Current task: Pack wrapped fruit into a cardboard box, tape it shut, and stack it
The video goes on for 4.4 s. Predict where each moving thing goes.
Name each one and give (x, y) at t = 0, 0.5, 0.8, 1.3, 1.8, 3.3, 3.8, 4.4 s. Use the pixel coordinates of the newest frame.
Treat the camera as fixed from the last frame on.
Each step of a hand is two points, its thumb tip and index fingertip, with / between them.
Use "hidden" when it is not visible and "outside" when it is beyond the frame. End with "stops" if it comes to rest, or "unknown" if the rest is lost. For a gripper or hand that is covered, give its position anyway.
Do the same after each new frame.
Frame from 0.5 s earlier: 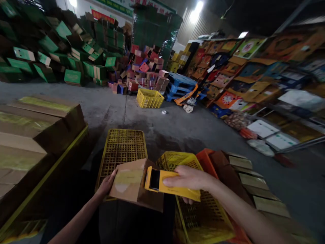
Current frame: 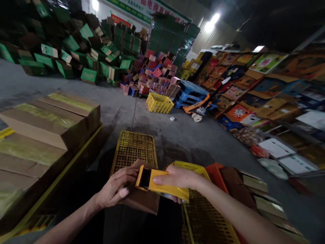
small brown cardboard box: (138, 189) (135, 188) (135, 187) (140, 189) (143, 188) (148, 191) (136, 184) (129, 192)
yellow tape dispenser: (161, 183) (162, 186) (167, 188) (169, 191) (180, 197) (188, 209) (168, 203) (132, 181)
left hand: (127, 194)/(137, 182) (128, 199)/(136, 182) (128, 204)/(136, 181) (133, 215)/(146, 182) (138, 216)/(148, 187) (156, 233)/(170, 193) (133, 165)/(133, 160) (105, 168)/(107, 162)
right hand: (154, 179)/(164, 190) (157, 182)/(168, 195) (161, 186)/(173, 198) (165, 189)/(174, 201) (175, 192)/(183, 203) (189, 209)/(192, 214) (168, 200)/(170, 206) (127, 175)/(133, 185)

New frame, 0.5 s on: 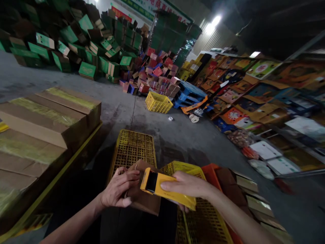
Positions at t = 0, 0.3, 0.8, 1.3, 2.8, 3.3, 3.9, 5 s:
small brown cardboard box: (138, 189) (139, 188) (143, 191) (147, 190) (152, 192) (139, 185) (130, 192) (126, 192)
yellow tape dispenser: (167, 188) (171, 190) (173, 193) (183, 199) (188, 209) (170, 204) (135, 182) (133, 186)
left hand: (132, 200)/(139, 183) (132, 206)/(139, 182) (137, 216)/(150, 184) (142, 218)/(152, 188) (159, 233)/(173, 194) (137, 166)/(135, 160) (106, 167)/(107, 161) (111, 187)/(113, 169)
right hand: (162, 184)/(172, 197) (165, 188)/(176, 199) (170, 191)/(178, 203) (178, 194)/(185, 204) (190, 209)/(192, 214) (171, 202)/(171, 206) (130, 176)/(135, 185) (129, 180)/(134, 191)

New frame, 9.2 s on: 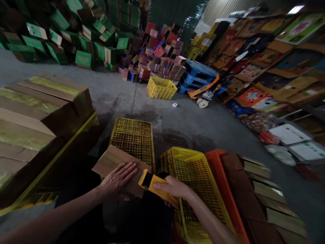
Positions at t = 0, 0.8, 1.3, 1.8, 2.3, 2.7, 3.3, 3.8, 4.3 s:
small brown cardboard box: (122, 169) (123, 170) (125, 171) (127, 172) (127, 172) (128, 174) (125, 172) (136, 183) (119, 186)
yellow tape dispenser: (157, 186) (163, 192) (163, 192) (170, 197) (176, 202) (169, 195) (169, 195) (180, 198) (145, 184)
left hand: (130, 201)/(137, 170) (135, 208)/(144, 177) unknown
right hand: (153, 183)/(159, 194) (161, 190)/(164, 198) (163, 191)/(165, 198) unknown

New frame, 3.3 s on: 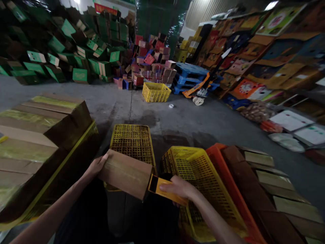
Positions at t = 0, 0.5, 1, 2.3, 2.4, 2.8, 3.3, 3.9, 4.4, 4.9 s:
small brown cardboard box: (126, 174) (137, 184) (117, 183) (116, 182) (115, 182) (114, 181) (118, 177) (117, 178) (122, 176) (125, 176)
yellow tape dispenser: (168, 190) (172, 186) (139, 177) (147, 177) (147, 177) (149, 174) (151, 173) (158, 176) (160, 177) (169, 180)
left hand: (109, 154)/(110, 159) (117, 165)/(123, 174) (99, 176)/(112, 160) (102, 216)/(118, 184) (102, 214)/(118, 183) (102, 217)/(121, 181) (108, 209)/(125, 178) (110, 210)/(128, 181) (121, 202)/(138, 176) (125, 204)/(144, 177)
right hand: (161, 186)/(169, 196) (163, 184)/(179, 193) (131, 176)/(145, 186) (141, 179)/(152, 182) (143, 178)/(153, 182) (143, 174)/(156, 180) (148, 174)/(157, 180) (153, 176)/(163, 183) (159, 177)/(166, 183) (168, 181)/(176, 185)

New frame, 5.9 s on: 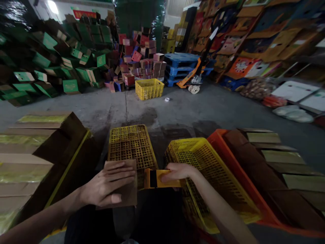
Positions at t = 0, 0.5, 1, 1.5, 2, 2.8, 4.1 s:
small brown cardboard box: (119, 184) (115, 199) (103, 199) (118, 183) (112, 183) (114, 179) (115, 180)
yellow tape dispenser: (161, 179) (155, 189) (143, 191) (133, 181) (117, 173) (125, 175) (136, 177)
left hand: (121, 200)/(135, 177) (104, 180)/(96, 166) (91, 172)/(100, 170) (100, 163)/(116, 167) (93, 184)/(99, 167) (103, 188)/(104, 171) (116, 199)/(116, 171)
right hand: (161, 181)/(169, 186) (153, 192)/(162, 190) (138, 195)/(150, 192) (127, 181)/(137, 185) (109, 171)/(119, 176) (120, 172)/(128, 179) (132, 175)/(142, 182)

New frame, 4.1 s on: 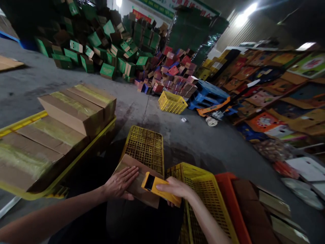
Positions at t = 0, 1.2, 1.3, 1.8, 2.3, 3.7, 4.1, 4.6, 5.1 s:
small brown cardboard box: (137, 180) (139, 179) (138, 179) (138, 179) (138, 179) (138, 172) (140, 172) (138, 174) (147, 191)
yellow tape dispenser: (160, 188) (166, 193) (166, 193) (173, 198) (175, 202) (179, 208) (182, 213) (175, 206) (199, 215)
left hand: (134, 199)/(141, 172) (147, 211)/(153, 181) (147, 213)/(153, 181) (147, 212)/(154, 182) (149, 215)/(158, 187) (153, 219)/(164, 191) (153, 218)/(165, 192) (132, 156)/(128, 149) (129, 163)/(132, 175)
right hand: (158, 185)/(164, 195) (162, 189)/(168, 200) (163, 190)/(168, 200) (170, 195)/(177, 207) (173, 200)/(177, 210) (177, 206)/(179, 216) (180, 211)/(185, 220) (169, 201)/(176, 214) (195, 210)/(201, 219)

